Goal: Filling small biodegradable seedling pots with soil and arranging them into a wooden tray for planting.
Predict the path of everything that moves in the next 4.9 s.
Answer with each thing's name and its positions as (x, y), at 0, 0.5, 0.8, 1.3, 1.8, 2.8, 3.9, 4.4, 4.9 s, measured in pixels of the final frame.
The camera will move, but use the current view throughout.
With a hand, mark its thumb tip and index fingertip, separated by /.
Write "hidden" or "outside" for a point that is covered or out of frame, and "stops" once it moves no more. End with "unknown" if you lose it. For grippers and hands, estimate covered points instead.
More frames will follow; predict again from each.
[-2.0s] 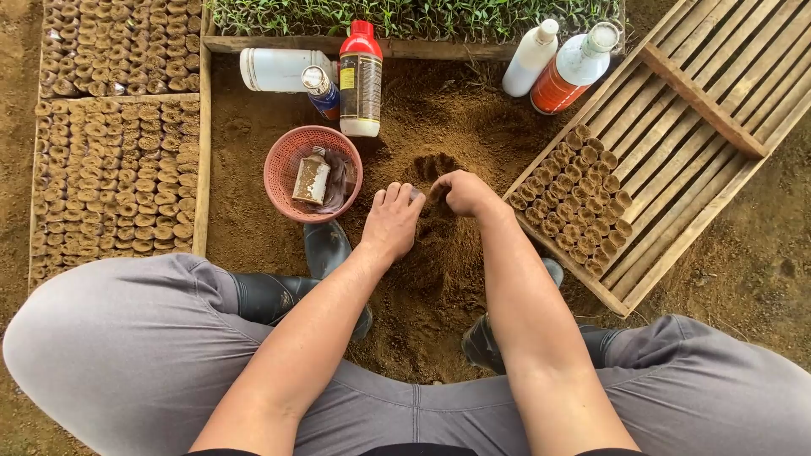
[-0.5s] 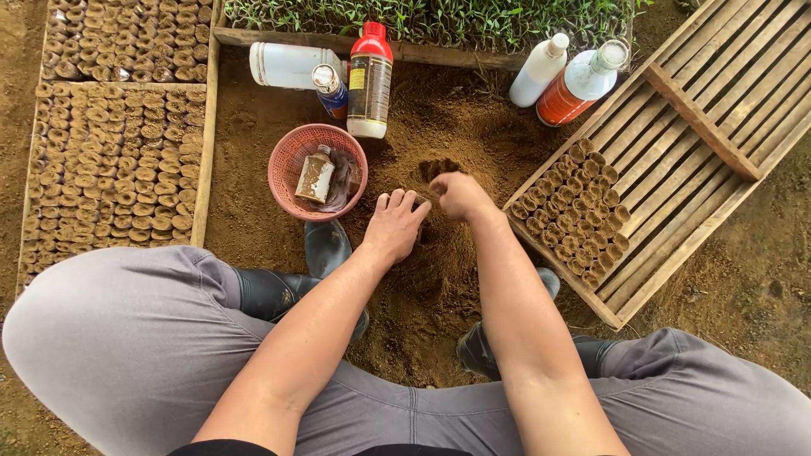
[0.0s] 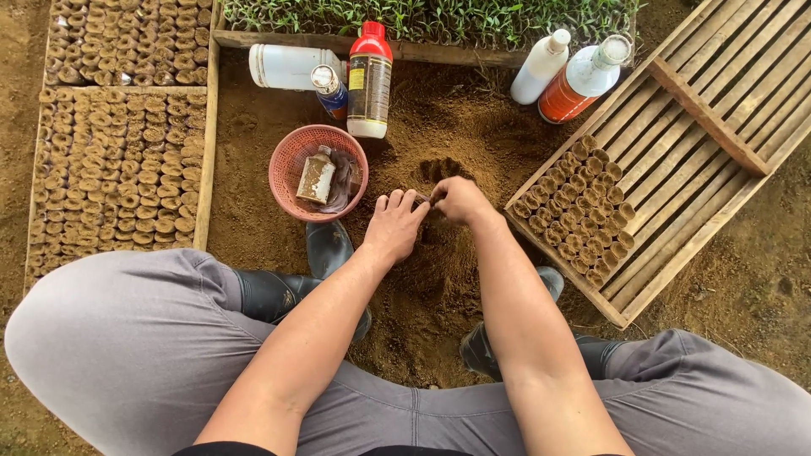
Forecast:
left hand: (407, 227)/(426, 210) (406, 223)/(425, 210) (406, 222)/(427, 206) (408, 221)/(431, 209) (419, 189)/(422, 184) (390, 160)/(430, 180) (410, 168)/(441, 190) (411, 165)/(445, 187) (414, 163)/(434, 183)
right hand: (435, 216)/(430, 207) (431, 193)/(420, 188) (437, 225)/(431, 217) (428, 194)/(421, 184) (445, 198)/(427, 189) (424, 206)/(428, 188) (430, 209)/(438, 190) (426, 202)/(438, 181) (421, 196)/(426, 177)

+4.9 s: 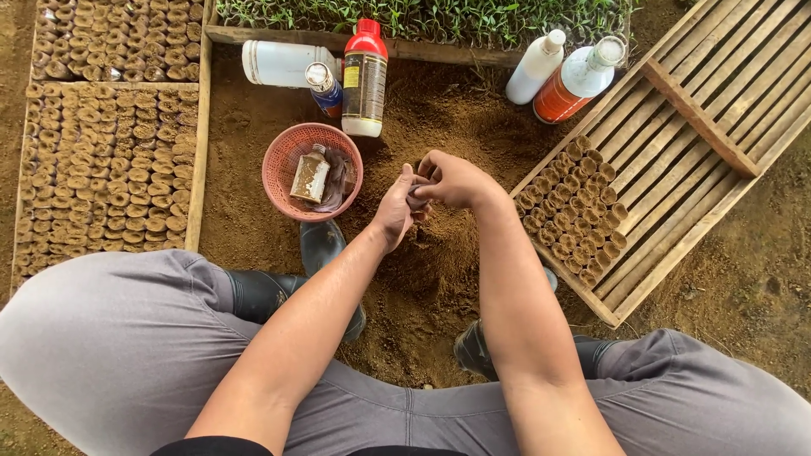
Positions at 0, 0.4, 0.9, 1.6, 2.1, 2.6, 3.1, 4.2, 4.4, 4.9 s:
left hand: (408, 163)/(428, 184) (412, 190)/(418, 180) (412, 199)/(418, 182) (413, 200)/(414, 186) (396, 165)/(417, 180) (382, 157)/(415, 180) stops
right hand: (415, 197)/(420, 178) (423, 219)/(422, 202) (429, 221)/(429, 212) (422, 193)/(402, 192) (422, 187)/(406, 195) (414, 174)/(411, 188) (412, 182)/(408, 188) (408, 196)/(420, 176) (409, 193)/(419, 176) (414, 194)/(425, 174)

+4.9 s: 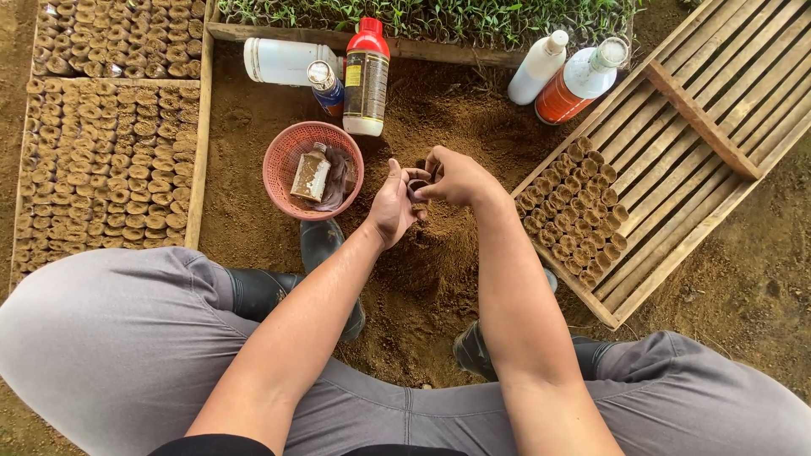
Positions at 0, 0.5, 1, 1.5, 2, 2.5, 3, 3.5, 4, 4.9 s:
left hand: (387, 159)/(426, 176) (393, 161)/(429, 181) (413, 196)/(420, 182) (409, 183)/(417, 181) (394, 159)/(415, 183) (388, 160)/(423, 184) (386, 159)/(421, 185) (390, 161)/(423, 185) (408, 197)/(416, 171) (439, 201)/(429, 181)
right hand: (416, 194)/(427, 173) (418, 189)/(431, 178) (415, 228)/(417, 212) (435, 187)/(426, 184) (420, 193)/(400, 195) (419, 194)/(417, 186) (423, 197)/(416, 189) (427, 161)/(429, 145) (423, 177)/(421, 177) (417, 187)/(421, 175)

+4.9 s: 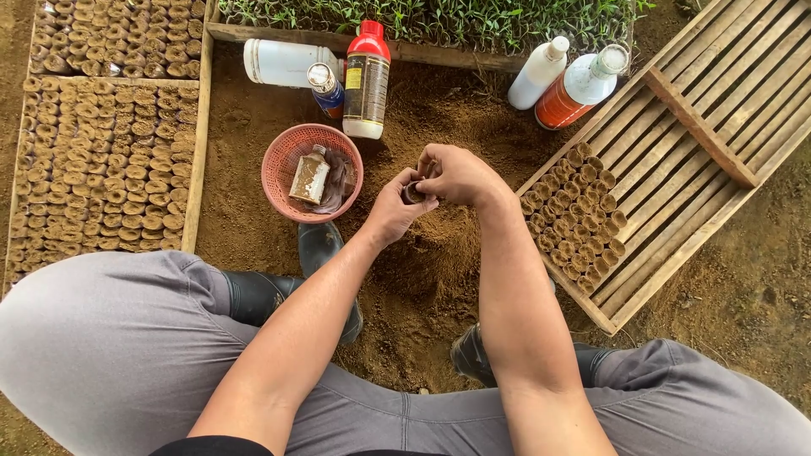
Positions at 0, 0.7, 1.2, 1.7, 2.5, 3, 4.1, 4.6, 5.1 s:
small brown seedling pot: (414, 193) (417, 191) (419, 191) (407, 191) (414, 193) (415, 187) (455, 166) (472, 170) (475, 169)
left hand: (440, 204)/(429, 185) (442, 200)/(435, 186) (445, 201)/(437, 187) (410, 185)/(418, 181) (433, 198)/(428, 189) (435, 196)/(432, 181) (472, 176)/(475, 157) (492, 176)/(499, 161) (496, 173)/(498, 162)
right hand: (418, 190)/(421, 178) (410, 201)/(425, 178) (411, 195)/(425, 174) (416, 216)/(417, 200) (435, 205)/(431, 204) (460, 197)/(454, 198) (479, 150)/(458, 159) (492, 151)/(469, 163) (495, 144)/(481, 145)

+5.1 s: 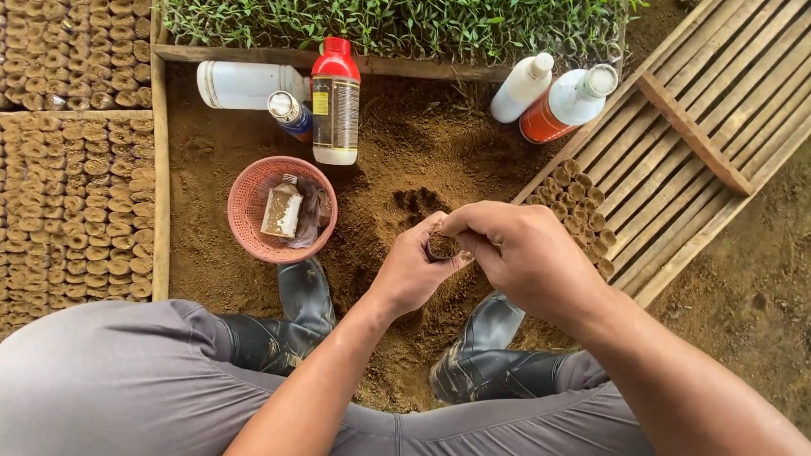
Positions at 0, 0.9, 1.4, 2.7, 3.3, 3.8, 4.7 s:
small brown seedling pot: (442, 246) (442, 266) (442, 268) (439, 250) (432, 232) (421, 238) (421, 235)
left hand: (465, 250)/(466, 238) (466, 287)/(470, 273) (455, 290)/(462, 269) (458, 265)/(462, 230) (442, 242)/(444, 218) (443, 259)/(441, 219) (432, 255)/(439, 219)
right hand: (459, 232)/(444, 233) (434, 267)/(434, 234) (427, 279)/(429, 235) (436, 255)/(438, 212) (460, 188)/(439, 193) (423, 258)/(422, 253) (463, 252)/(453, 251)

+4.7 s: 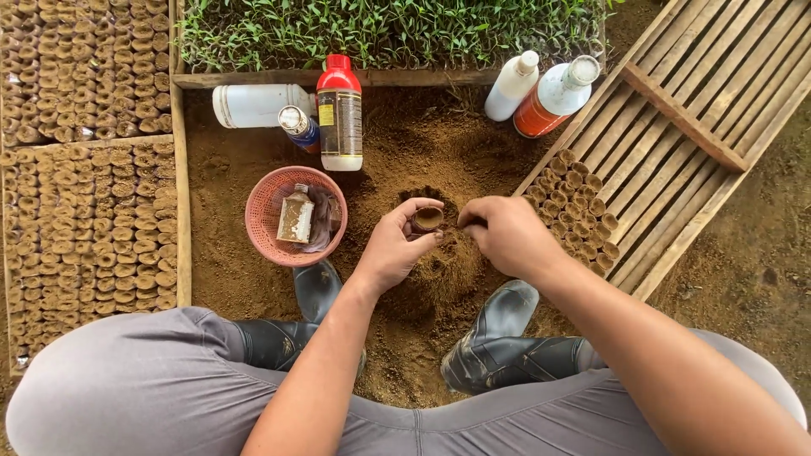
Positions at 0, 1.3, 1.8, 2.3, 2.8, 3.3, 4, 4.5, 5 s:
small brown seedling pot: (427, 219) (435, 227) (430, 221) (430, 223) (428, 223) (428, 221) (437, 218) (477, 214) (635, 208)
left hand: (439, 237)/(443, 204) (446, 240)/(454, 209) (444, 233)/(444, 210) (454, 235)/(453, 207) (447, 233)/(449, 207) (450, 234)/(451, 206) (446, 229)/(447, 207) (467, 234)/(456, 186) (538, 254)/(553, 233)
right hand: (468, 231)/(458, 232) (432, 217)/(439, 186) (432, 220)/(431, 188) (431, 218)/(433, 187) (429, 219)/(430, 189) (429, 217)/(429, 188) (448, 192)/(440, 170) (489, 218)/(478, 181) (650, 210)/(635, 188)

